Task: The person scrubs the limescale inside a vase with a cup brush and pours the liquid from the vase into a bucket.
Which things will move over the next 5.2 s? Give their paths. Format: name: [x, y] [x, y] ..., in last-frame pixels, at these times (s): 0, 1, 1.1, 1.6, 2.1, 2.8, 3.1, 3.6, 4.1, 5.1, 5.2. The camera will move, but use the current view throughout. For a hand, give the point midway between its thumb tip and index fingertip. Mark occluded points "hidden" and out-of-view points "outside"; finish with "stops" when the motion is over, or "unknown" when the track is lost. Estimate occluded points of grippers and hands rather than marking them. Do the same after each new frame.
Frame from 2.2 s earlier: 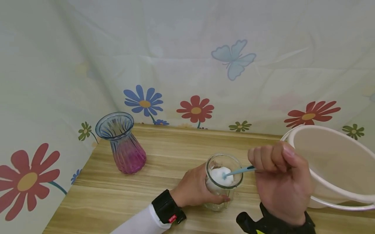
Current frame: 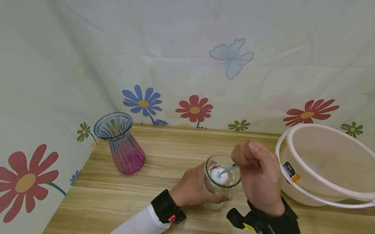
blue-handled cup brush with white sponge head: [226, 171] [224, 171] [222, 171] [218, 173] [223, 171] [232, 172] [232, 172] [222, 171] [219, 172] [229, 171] [230, 171]
right hand: [255, 154] [247, 151] [242, 151] [230, 153] [240, 150] [270, 170] [268, 169] [236, 153] [224, 150] [258, 157] [262, 160]

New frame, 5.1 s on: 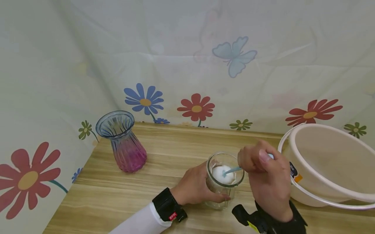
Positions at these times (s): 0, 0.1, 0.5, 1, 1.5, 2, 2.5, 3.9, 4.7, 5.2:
blue-handled cup brush with white sponge head: [231, 171] [232, 171] [234, 171] [233, 171] [229, 172] [229, 171] [230, 173] [232, 175] [227, 178] [227, 179]
right hand: [261, 157] [265, 160] [272, 165] [257, 152] [235, 148] [239, 144] [243, 145] [246, 150] [229, 155] [237, 157]

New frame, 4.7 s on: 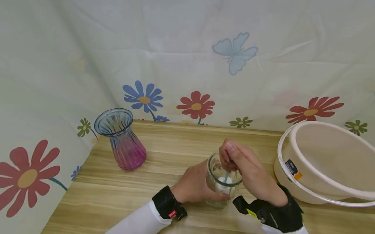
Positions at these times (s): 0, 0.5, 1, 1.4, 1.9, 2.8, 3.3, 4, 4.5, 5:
blue-handled cup brush with white sponge head: [226, 176] [226, 177] [232, 175] [231, 174] [223, 178] [222, 175] [229, 172] [228, 172] [219, 182] [218, 176]
right hand: [229, 153] [236, 155] [263, 161] [260, 155] [228, 152] [239, 152] [266, 152] [257, 149] [221, 158] [229, 154]

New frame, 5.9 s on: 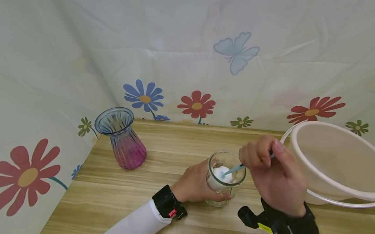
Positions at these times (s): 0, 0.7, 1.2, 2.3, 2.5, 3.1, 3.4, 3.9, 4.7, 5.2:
blue-handled cup brush with white sponge head: [231, 171] [234, 170] [222, 173] [223, 171] [228, 170] [236, 170] [231, 170] [222, 170] [225, 168] [232, 168]
right hand: [270, 152] [278, 153] [240, 156] [244, 153] [259, 154] [286, 159] [269, 155] [240, 151] [244, 150] [268, 155]

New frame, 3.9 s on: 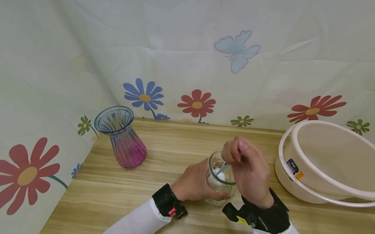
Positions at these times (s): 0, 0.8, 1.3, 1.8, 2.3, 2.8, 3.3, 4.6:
blue-handled cup brush with white sponge head: [222, 170] [225, 167] [233, 168] [236, 169] [233, 169] [226, 168] [225, 170] [230, 163]
right hand: [241, 150] [244, 149] [269, 155] [286, 166] [272, 158] [248, 151] [240, 149] [253, 139]

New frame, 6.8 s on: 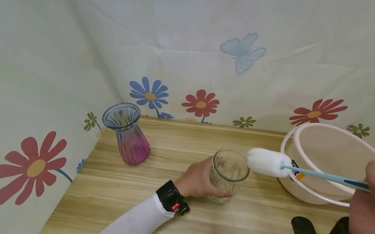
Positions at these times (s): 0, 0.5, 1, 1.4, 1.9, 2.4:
blue-handled cup brush with white sponge head: hidden [289, 167] [275, 157] [265, 150] [260, 150] [267, 160]

